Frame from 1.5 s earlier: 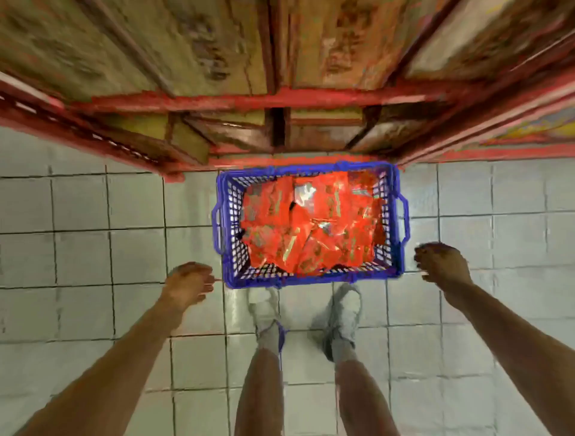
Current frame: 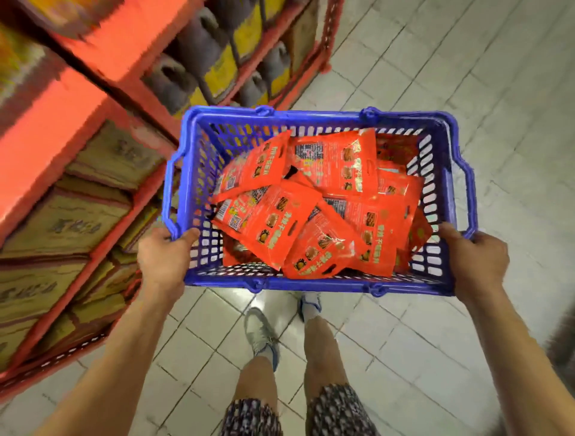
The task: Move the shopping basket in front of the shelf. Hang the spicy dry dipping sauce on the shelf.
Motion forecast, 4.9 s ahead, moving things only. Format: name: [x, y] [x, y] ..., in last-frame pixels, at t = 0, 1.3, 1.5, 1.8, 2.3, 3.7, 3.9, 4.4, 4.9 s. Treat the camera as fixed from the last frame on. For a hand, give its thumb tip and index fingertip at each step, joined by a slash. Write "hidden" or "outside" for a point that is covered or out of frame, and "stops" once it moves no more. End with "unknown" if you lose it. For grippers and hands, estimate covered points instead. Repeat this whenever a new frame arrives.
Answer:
blue shopping basket: [319, 200] outside outside outside outside outside outside outside outside
left hand: [198, 232]/[194, 232] outside outside outside outside outside outside outside outside
right hand: [445, 224]/[448, 246] outside outside outside outside outside outside outside outside

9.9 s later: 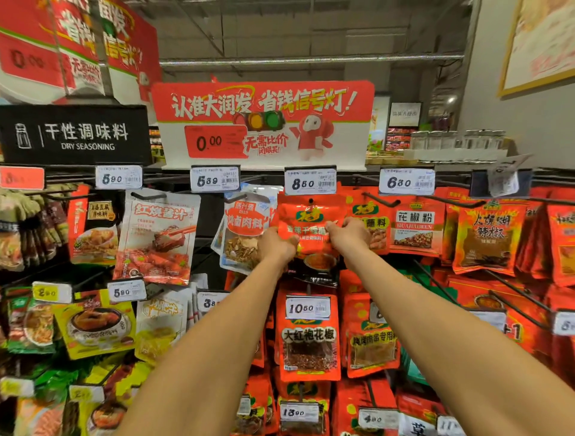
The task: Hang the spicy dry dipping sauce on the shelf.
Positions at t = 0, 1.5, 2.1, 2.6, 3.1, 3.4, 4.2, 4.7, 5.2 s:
red dipping sauce packet: [311, 236] hidden hidden hidden hidden hidden hidden hidden [309, 223]
red dipping sauce packet: outside outside outside outside outside outside outside outside [362, 425]
red dipping sauce packet: hidden hidden outside outside outside outside outside outside [476, 429]
left hand: [297, 235]/[288, 235] outside unknown
right hand: [327, 218]/[336, 229] outside outside outside outside outside outside outside [471, 365]/[473, 363]

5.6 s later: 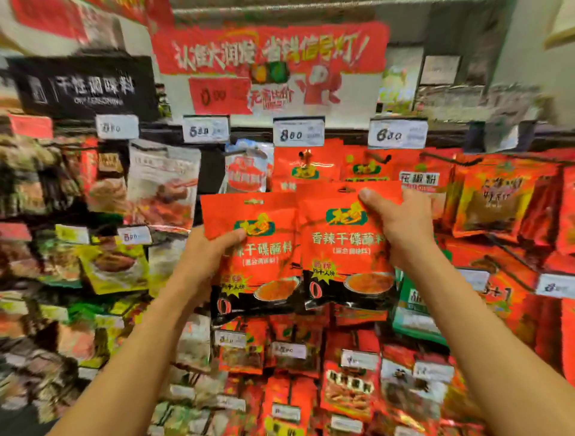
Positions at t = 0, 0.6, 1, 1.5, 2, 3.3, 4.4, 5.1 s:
red dipping sauce packet: [252, 256] [253, 222] [265, 223] [267, 224] [291, 206] [305, 197] [307, 185] [307, 185]
red dipping sauce packet: [349, 245] [310, 202] [309, 197] [312, 202] [317, 201] [312, 194] hidden hidden
left hand: [248, 237]/[247, 228] [246, 186]/[246, 185] [256, 186]/[254, 183] [259, 183]/[257, 182] [283, 161]/[281, 168] [308, 190]/[290, 183] [310, 249]/[312, 248] outside
right hand: [359, 192]/[362, 188] [316, 151]/[322, 166] [314, 153]/[318, 167] [314, 159]/[322, 172] [336, 157]/[332, 167] [318, 177]/[335, 186] [417, 256]/[410, 264] outside

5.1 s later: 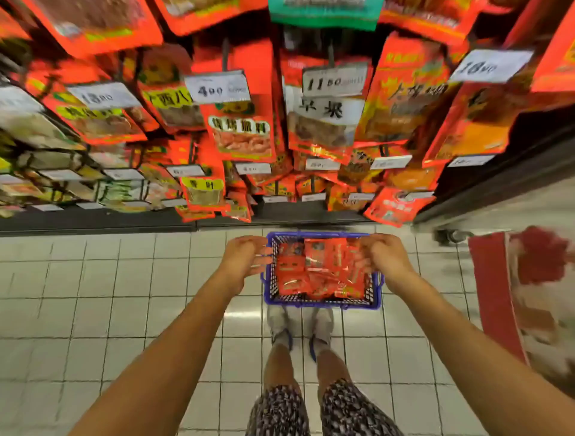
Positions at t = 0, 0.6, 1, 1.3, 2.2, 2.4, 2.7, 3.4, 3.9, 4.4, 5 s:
red dipping sauce packet: [291, 256] [291, 256] [294, 258] [294, 255] [307, 253] [308, 253] [299, 251] outside hidden hidden hidden
red dipping sauce packet: [325, 254] [325, 254] [325, 254] [325, 252] [313, 270] [318, 262] [314, 250] outside hidden hidden hidden
left hand: [264, 243]/[270, 243] [290, 295]/[290, 298] [282, 282]/[282, 268] [284, 267]/[285, 267] [302, 258]/[308, 257] [300, 256]/[305, 256] [289, 228]/[290, 219] outside unknown
right hand: [365, 247]/[357, 250] [335, 297]/[332, 298] [328, 269]/[328, 271] [329, 265]/[332, 264] [306, 275]/[308, 271] [318, 253]/[327, 236] [318, 224]/[319, 220] unknown

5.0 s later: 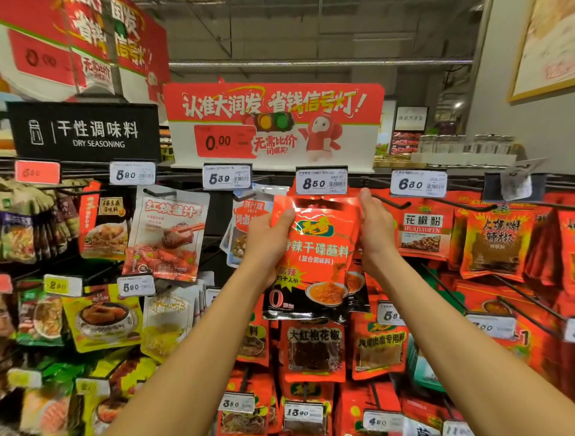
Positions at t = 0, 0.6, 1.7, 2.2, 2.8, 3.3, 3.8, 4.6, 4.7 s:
red dipping sauce packet: [310, 257] [318, 255] [313, 235] [316, 234] [324, 242] [341, 244] hidden hidden hidden
red dipping sauce packet: [337, 250] [331, 253] [318, 233] [321, 231] hidden hidden hidden hidden hidden
left hand: [291, 209]/[296, 221] [292, 212]/[287, 217] [321, 250]/[281, 213] [318, 253]/[276, 214] [298, 230]/[294, 221] [360, 309]/[374, 315] outside outside outside
right hand: [358, 191]/[349, 200] [340, 203]/[356, 202] [323, 219]/[351, 218] [324, 221]/[349, 224] [367, 224]/[360, 234] [450, 312]/[454, 325] outside outside outside

